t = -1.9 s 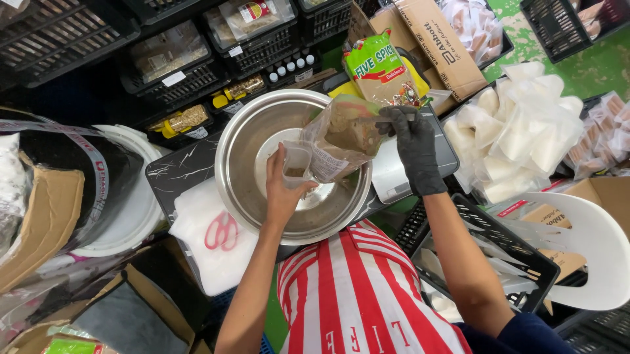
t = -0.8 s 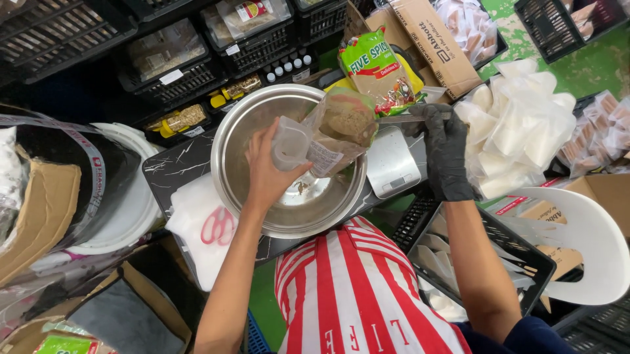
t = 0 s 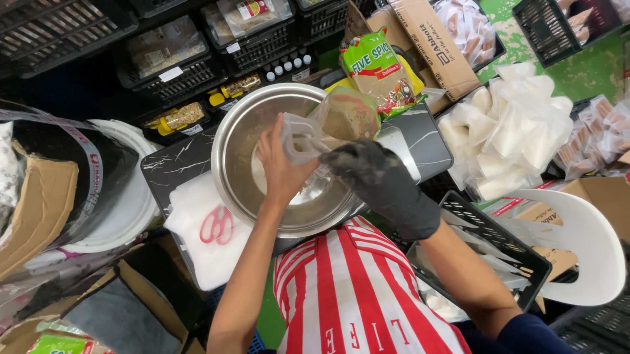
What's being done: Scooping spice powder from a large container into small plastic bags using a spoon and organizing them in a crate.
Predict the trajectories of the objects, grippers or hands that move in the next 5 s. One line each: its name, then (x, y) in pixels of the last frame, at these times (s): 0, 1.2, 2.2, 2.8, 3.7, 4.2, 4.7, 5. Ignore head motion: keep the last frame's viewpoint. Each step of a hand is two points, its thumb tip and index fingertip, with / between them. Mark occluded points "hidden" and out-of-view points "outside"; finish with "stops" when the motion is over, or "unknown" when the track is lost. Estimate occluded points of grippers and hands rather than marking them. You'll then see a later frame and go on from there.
small clear plastic pouch: (300, 140) (296, 153) (296, 143) (297, 138) (290, 143) (288, 152) stops
metal spoon: (330, 150) (360, 118) (374, 130) (393, 121) (366, 131) (360, 117) (363, 120) (369, 124)
left hand: (324, 159)/(280, 116) (318, 167)/(279, 130) (318, 160)/(279, 119) (316, 157)/(280, 112) (313, 157)/(272, 122) (310, 166)/(271, 132) stops
right hand: (338, 162)/(332, 160) (375, 114)/(369, 116) (401, 123)/(390, 125) (431, 113)/(419, 116) (381, 138)/(377, 140) (364, 106)/(363, 113) (385, 112)/(377, 113) (398, 116)/(386, 117)

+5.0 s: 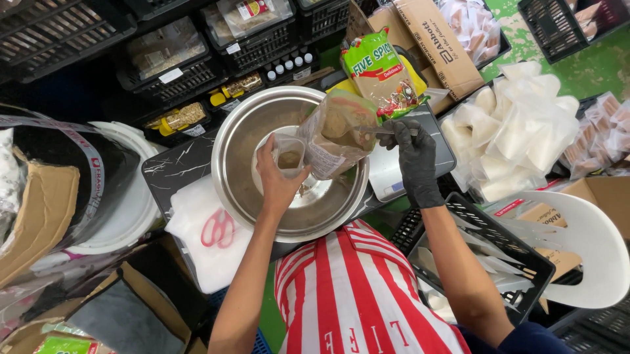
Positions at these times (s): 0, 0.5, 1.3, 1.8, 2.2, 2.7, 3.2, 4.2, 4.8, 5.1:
small clear plastic pouch: (288, 155) (289, 153) (293, 146) (291, 150) (289, 157) (295, 163) (292, 161) (300, 152) (284, 163) (281, 171)
metal spoon: (369, 130) (370, 132) (353, 150) (340, 155) (364, 134) (342, 121) (370, 134) (328, 177) (322, 184) (313, 182)
left hand: (310, 170)/(272, 135) (311, 167)/(270, 130) (311, 162)/(273, 123) (311, 162)/(270, 128) (310, 166)/(268, 135) (316, 173)/(277, 141) (314, 173)/(272, 139) (311, 173)/(274, 132) (304, 174)/(260, 142) (301, 181)/(258, 145)
right hand: (398, 122)/(387, 123) (400, 124)/(389, 126) (383, 142)/(378, 145) (359, 169)/(353, 168) (366, 122)/(369, 127) (349, 114)/(349, 117) (398, 130)/(388, 129) (342, 181)/(336, 184) (343, 199)/(338, 195) (325, 207)/(321, 198)

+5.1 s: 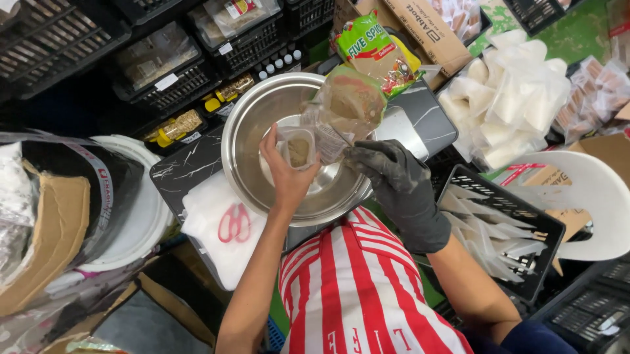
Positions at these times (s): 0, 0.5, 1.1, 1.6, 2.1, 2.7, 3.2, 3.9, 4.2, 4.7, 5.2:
small clear plastic pouch: (297, 149) (303, 156) (440, 131) (424, 132) (424, 132) (424, 132) (430, 132) (334, 168) (310, 159) (311, 137) (307, 130)
metal spoon: (343, 139) (381, 131) (574, 108) (463, 71) (425, 74) (385, 77) (390, 78) (370, 95) (383, 93) (390, 90) (395, 94)
left hand: (317, 157)/(274, 123) (318, 172)/(286, 129) (452, 150)/(441, 96) (444, 168)/(417, 109) (338, 129)/(323, 131) (430, 163)/(400, 122) (438, 154)/(426, 106) (370, 172)/(312, 137) (340, 164)/(288, 131) (336, 148)/(293, 113) (328, 149)/(292, 104)
right hand: (357, 162)/(351, 154) (414, 141)/(411, 149) outside/(611, 128) (479, 71)/(479, 65) (358, 102)/(358, 105) (401, 60)/(388, 68) (400, 65)/(394, 69) (378, 78)/(370, 86) (404, 77)/(392, 82) (417, 77)/(408, 78) (428, 73)/(413, 77)

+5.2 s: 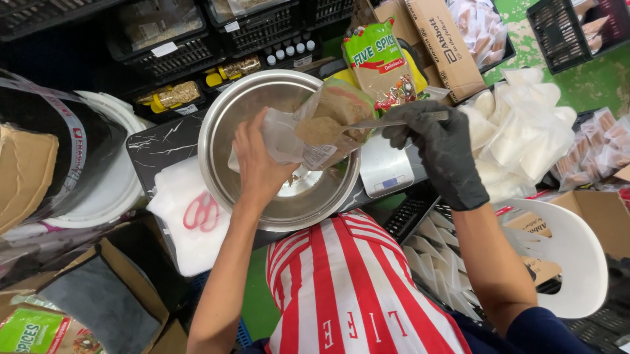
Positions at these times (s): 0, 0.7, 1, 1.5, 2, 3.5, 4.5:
small clear plastic pouch: (279, 138) (289, 140) (324, 160) (414, 146) (413, 146) (339, 194) (281, 142)
metal spoon: (368, 124) (322, 161) (428, 109) (484, 114) (447, 109) (337, 113) (379, 113)
left hand: (297, 161)/(265, 110) (312, 150)/(266, 114) (351, 176)/(308, 122) (433, 166)/(407, 117) (410, 189)/(399, 149) (368, 198)/(323, 152) (300, 158)/(263, 111)
right hand: (404, 110)/(390, 110) (334, 177)/(328, 168) (477, 106)/(460, 111) (527, 117)/(507, 112) (466, 105)/(456, 101) (344, 101)/(339, 101) (410, 110)/(400, 106)

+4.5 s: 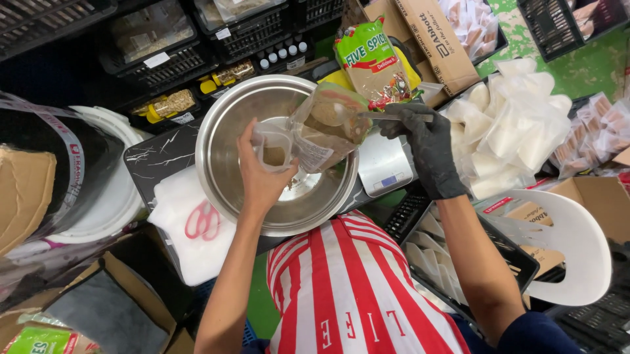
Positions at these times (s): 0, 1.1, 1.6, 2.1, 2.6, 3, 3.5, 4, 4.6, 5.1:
small clear plastic pouch: (274, 149) (288, 145) (339, 167) (414, 149) (406, 150) (406, 150) (412, 150) (413, 190) (299, 220) (265, 233)
metal spoon: (369, 115) (343, 142) (448, 106) (530, 118) (517, 106) (510, 112) (514, 125) (442, 118) (350, 138) (350, 138)
left hand: (294, 164)/(254, 120) (314, 151)/(265, 114) (361, 181)/(333, 126) (426, 169)/(413, 120) (390, 189)/(381, 150) (384, 183)/(391, 141) (428, 190)/(404, 118) (415, 215)/(409, 144) (307, 256)/(283, 155) (269, 260)/(260, 161)
right hand: (400, 111)/(390, 107) (362, 153)/(360, 150) (508, 112)/(482, 108) (590, 122)/(564, 126) (580, 110)/(566, 122) (576, 115)/(555, 125) (577, 130)/(549, 134) (482, 121)/(471, 117) (370, 170)/(381, 117) (287, 264)/(279, 213)

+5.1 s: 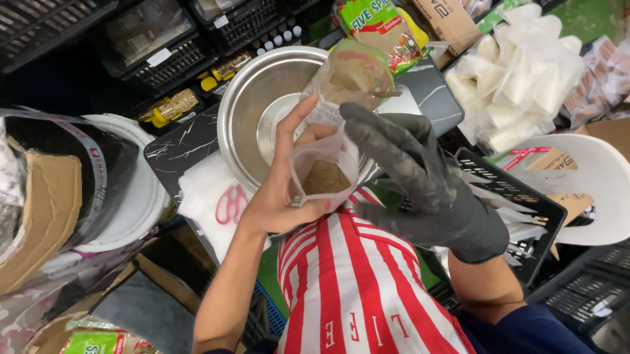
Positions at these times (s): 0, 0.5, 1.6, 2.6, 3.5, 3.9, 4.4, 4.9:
small clear plastic pouch: (324, 171) (312, 165) (404, 152) (440, 159) (443, 191) (484, 163) (544, 179) (556, 212)
left hand: (334, 196)/(311, 98) (333, 226)/(228, 108) (395, 188)/(445, 46) (439, 198)/(439, 85) (431, 234)/(469, 126) (487, 158)/(474, 164) (552, 154)/(549, 165) (571, 196)/(563, 198)
right hand: (354, 195)/(348, 133) (345, 194)/(352, 183) (454, 176)/(457, 96) (489, 140)/(503, 69) (474, 181)/(476, 171) (498, 158)/(499, 159) (557, 165)/(559, 164) (566, 212)/(582, 215)

